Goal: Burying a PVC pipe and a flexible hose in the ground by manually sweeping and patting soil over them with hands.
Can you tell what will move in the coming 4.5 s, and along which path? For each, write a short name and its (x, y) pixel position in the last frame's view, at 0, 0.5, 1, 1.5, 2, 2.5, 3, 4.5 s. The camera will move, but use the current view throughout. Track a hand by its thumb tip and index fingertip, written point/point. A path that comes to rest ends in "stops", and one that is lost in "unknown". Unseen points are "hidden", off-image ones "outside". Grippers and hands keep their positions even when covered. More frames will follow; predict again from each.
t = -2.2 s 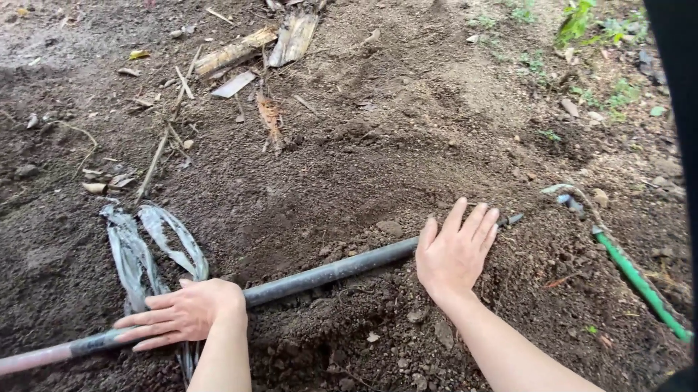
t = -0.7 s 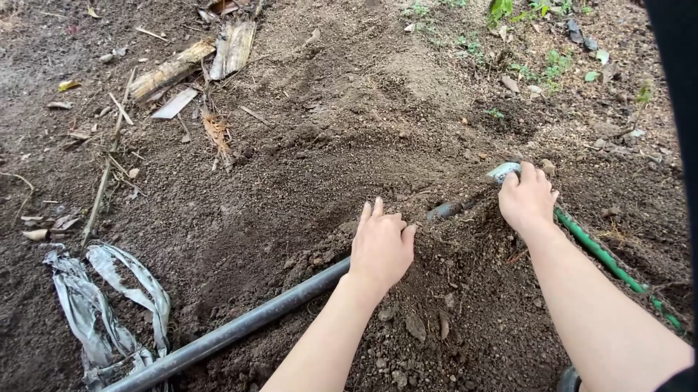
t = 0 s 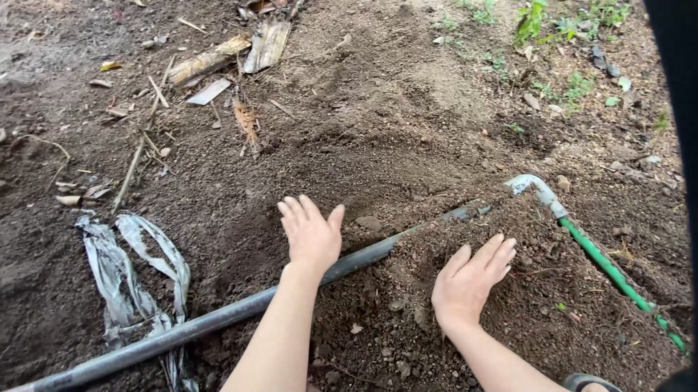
left hand: (338, 205)/(299, 196) (292, 213)/(252, 227) (286, 201)/(257, 210) (298, 180)/(267, 188) (323, 183)/(288, 184) (243, 308)/(180, 314) (312, 365)/(250, 364) (295, 309)/(278, 276)
right hand: (469, 247)/(503, 237) (347, 222)/(389, 194) (432, 246)/(464, 225) (348, 266)/(393, 251) (357, 229)/(376, 195) (319, 241)/(347, 208) (321, 248)/(342, 210) (338, 346)/(376, 309)

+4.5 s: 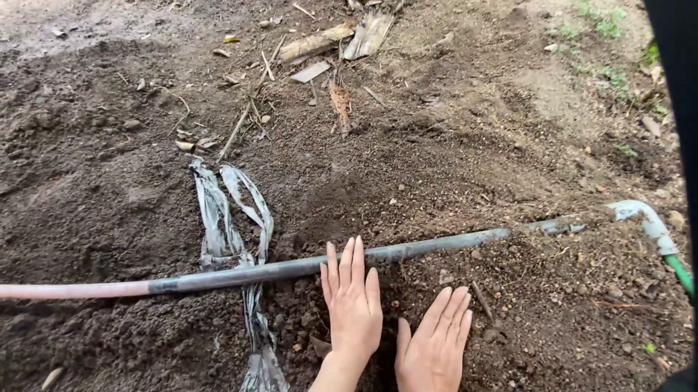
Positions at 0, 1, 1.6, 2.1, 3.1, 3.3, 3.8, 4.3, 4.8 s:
left hand: (371, 273)/(359, 240) (373, 274)/(360, 244) (372, 272)/(360, 244) (304, 265)/(253, 261) (187, 237)/(143, 265) (223, 227)/(164, 244) (351, 291)/(295, 275) (374, 247)/(344, 220) (387, 248)/(357, 221)
right hand: (401, 319)/(447, 293) (583, 239)/(623, 242) (422, 222)/(441, 197) (413, 227)/(428, 200) (365, 247)/(371, 219) (365, 249)/(373, 222) (369, 250)/(373, 223) (389, 245)/(387, 218) (385, 253)/(392, 217)

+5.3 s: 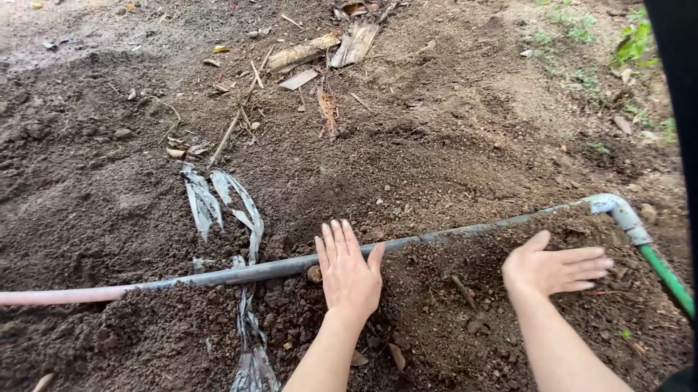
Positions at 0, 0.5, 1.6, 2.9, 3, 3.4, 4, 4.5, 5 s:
left hand: (381, 245)/(343, 221) (377, 245)/(342, 222) (375, 248)/(346, 225) (203, 350)/(144, 350) (199, 354)/(141, 371) (188, 306)/(136, 324) (146, 252)/(159, 242) (20, 260)/(31, 259) outside
right hand: (550, 234)/(606, 257) (514, 231)/(568, 236) (388, 219)/(419, 189) (264, 295)/(272, 256) (264, 296)/(272, 257) (242, 298)/(255, 260) (208, 281)/(239, 267) (127, 336)/(153, 290) (83, 292)/(91, 264)

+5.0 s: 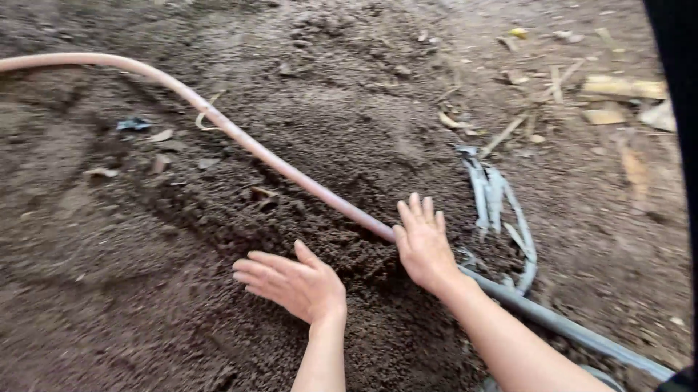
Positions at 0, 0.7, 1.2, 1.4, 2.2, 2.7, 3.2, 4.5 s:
left hand: (295, 245)/(248, 257) (321, 237)/(283, 246) (376, 193)/(345, 182) (382, 206)/(358, 189) (220, 207)/(196, 199) (334, 158)/(293, 159) (296, 218)/(252, 221) (418, 217)/(382, 197)
right hand: (396, 228)/(401, 204) (396, 228)/(394, 203) (412, 224)/(399, 214) (414, 226)/(405, 208) (372, 237)/(364, 209) (367, 235)/(364, 205) (386, 220)/(385, 199) (427, 242)/(438, 212)

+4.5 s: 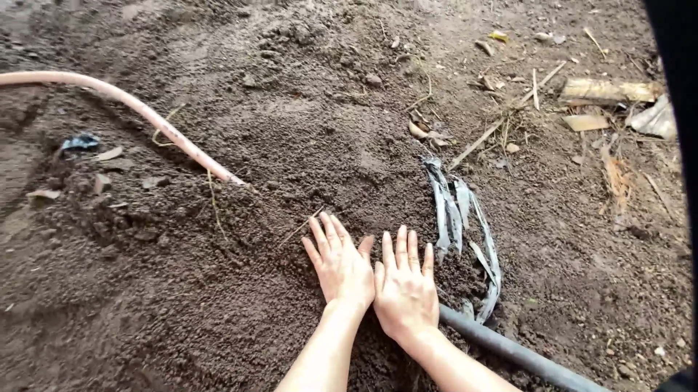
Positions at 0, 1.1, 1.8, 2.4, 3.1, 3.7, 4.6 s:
pink flexible hose: (131, 102) (131, 102) (131, 102) (131, 102) (131, 102) (131, 102) (114, 100)
left hand: (370, 237)/(331, 216) (297, 294)/(279, 269) (236, 253)/(197, 255) (204, 252)/(168, 258) (90, 277)/(53, 277) (108, 263)/(69, 260) (62, 187)/(37, 192)
right hand: (374, 267)/(386, 233) (306, 272)/(310, 245) (254, 333)/(263, 272) (225, 297)/(239, 248) (179, 316)/(177, 250) (117, 224)/(108, 214) (208, 161)/(205, 147)

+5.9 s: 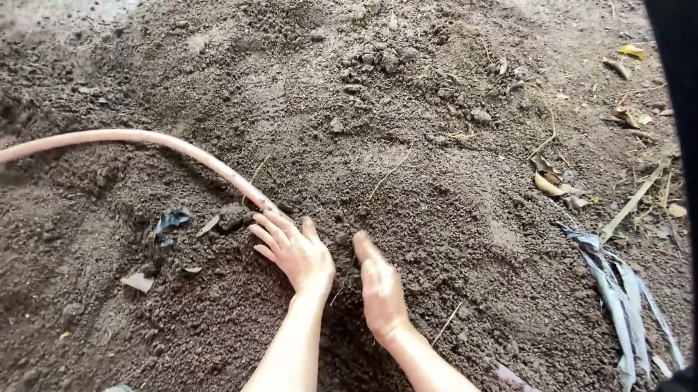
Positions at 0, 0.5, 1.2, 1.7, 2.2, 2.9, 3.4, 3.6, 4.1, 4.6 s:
pink flexible hose: (191, 150) (191, 150) (191, 150) (191, 150) (191, 150) (191, 150) (191, 150) (191, 150) (173, 144) (180, 149)
left hand: (304, 219)/(265, 213) (300, 267)/(269, 261) (368, 237)/(327, 226) (342, 219)/(304, 207) (347, 217)/(309, 203) (360, 213)/(323, 197) (244, 213)/(206, 214) (255, 194)/(234, 197) (231, 185)/(217, 170) (237, 195)/(220, 172)
right hand: (363, 257)/(360, 233) (414, 267)/(413, 237) (420, 266)/(415, 236) (384, 265)/(395, 233) (385, 260)/(397, 225) (384, 261)/(397, 227) (382, 261)/(393, 228) (388, 258)/(396, 231) (343, 234)/(361, 194) (289, 266)/(299, 225)

